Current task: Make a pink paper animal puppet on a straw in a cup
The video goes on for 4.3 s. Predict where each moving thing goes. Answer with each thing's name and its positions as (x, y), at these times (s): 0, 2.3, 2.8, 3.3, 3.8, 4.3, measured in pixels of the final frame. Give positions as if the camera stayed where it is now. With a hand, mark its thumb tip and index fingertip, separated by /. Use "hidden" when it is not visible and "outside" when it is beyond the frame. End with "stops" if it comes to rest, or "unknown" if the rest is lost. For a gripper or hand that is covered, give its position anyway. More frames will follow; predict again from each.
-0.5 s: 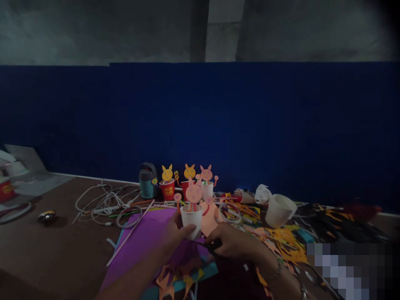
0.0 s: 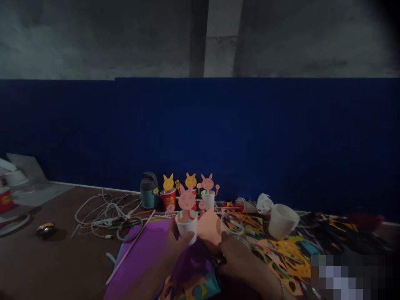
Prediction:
white cup with pink paper animal puppet: (187, 222) (180, 202) stops
black-handled scissors: (218, 257) hidden (208, 250) hidden hidden hidden
left hand: (192, 230)/(185, 214) (200, 235)/(204, 235) outside (288, 254)/(294, 254) (225, 220)/(229, 215) (227, 226)/(234, 219)

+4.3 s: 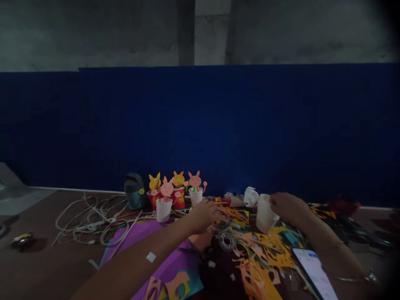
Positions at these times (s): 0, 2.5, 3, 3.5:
black-handled scissors: hidden (203, 249) (207, 235) (211, 244)
plain white paper cup: hidden (175, 220) (178, 223) (182, 226)
left hand: (212, 224)/(218, 217) (176, 221)/(174, 216) unknown
right hand: (273, 204)/(271, 207) (207, 255)/(195, 235) (209, 238)/(205, 218) (208, 247)/(203, 229)

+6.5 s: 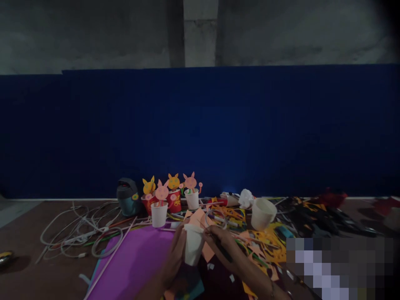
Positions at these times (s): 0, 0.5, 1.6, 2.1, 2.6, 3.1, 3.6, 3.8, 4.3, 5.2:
black-handled scissors: (211, 238) (212, 241) (214, 242) (207, 260) (213, 247) stops
plain white paper cup: hidden (198, 246) (186, 230) (187, 231) (183, 227) (187, 230) (191, 237) (196, 232) (194, 228) (204, 239)
thin wooden stick: hidden hidden hidden hidden hidden hidden hidden hidden (240, 198) (228, 216)
right hand: (211, 238)/(206, 236) (206, 240)/(202, 233) (205, 242)/(197, 240) (212, 261)/(196, 236) (206, 243)/(200, 234) unknown

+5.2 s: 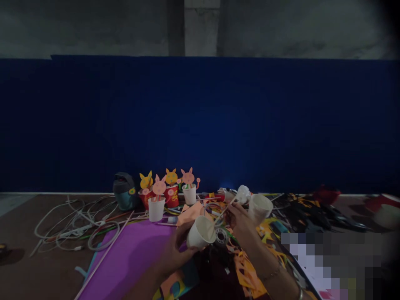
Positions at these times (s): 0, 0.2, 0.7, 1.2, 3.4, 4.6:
plain white paper cup: (201, 233) (201, 235) (205, 239) (207, 243) (171, 217) (195, 244)
thin wooden stick: (224, 211) (224, 212) (221, 218) (219, 222) (220, 215) (194, 224)
left hand: (197, 248)/(194, 223) (197, 249)/(195, 224) (200, 254)/(201, 227) (200, 257)/(202, 231) (179, 221)/(170, 211) (196, 245)/(198, 226)
right hand: (228, 203)/(228, 205) (227, 204)/(228, 206) (224, 209)/(226, 209) (221, 209)/(223, 213) (226, 220)/(229, 234) (205, 243)/(200, 247)

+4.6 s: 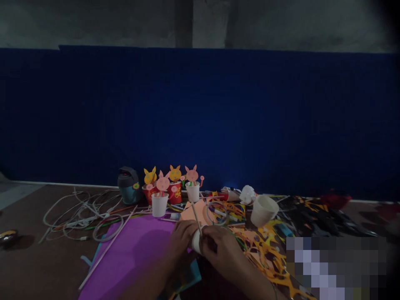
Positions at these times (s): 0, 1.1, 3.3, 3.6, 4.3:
plain white paper cup: (198, 242) (182, 219) stops
thin wooden stick: (198, 222) (209, 236) (224, 217) (217, 221) (243, 240)
left hand: (198, 243)/(201, 224) (189, 223)/(180, 210) (189, 222)/(179, 208) unknown
right hand: (208, 242)/(203, 245) (205, 235)/(205, 247) (226, 222)/(219, 216) (221, 219)/(217, 219) (222, 230)/(218, 229)

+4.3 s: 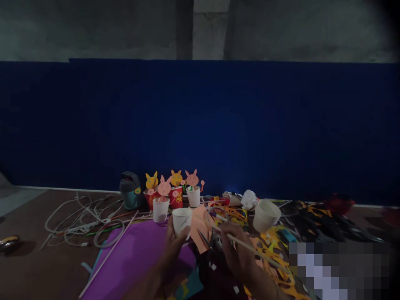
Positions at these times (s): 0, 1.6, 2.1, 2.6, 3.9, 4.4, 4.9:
plain white paper cup: (182, 223) hidden (185, 225) hidden (186, 229) (189, 233) (187, 227)
thin wooden stick: (245, 246) (229, 269) (231, 260) (223, 230) (210, 228) (212, 233) (213, 236)
right hand: (224, 235)/(220, 234) (212, 250)/(209, 249) (213, 246)/(210, 246) (218, 226)/(216, 237) (216, 229)/(212, 233) (216, 233)/(216, 241) (213, 236)/(212, 249)

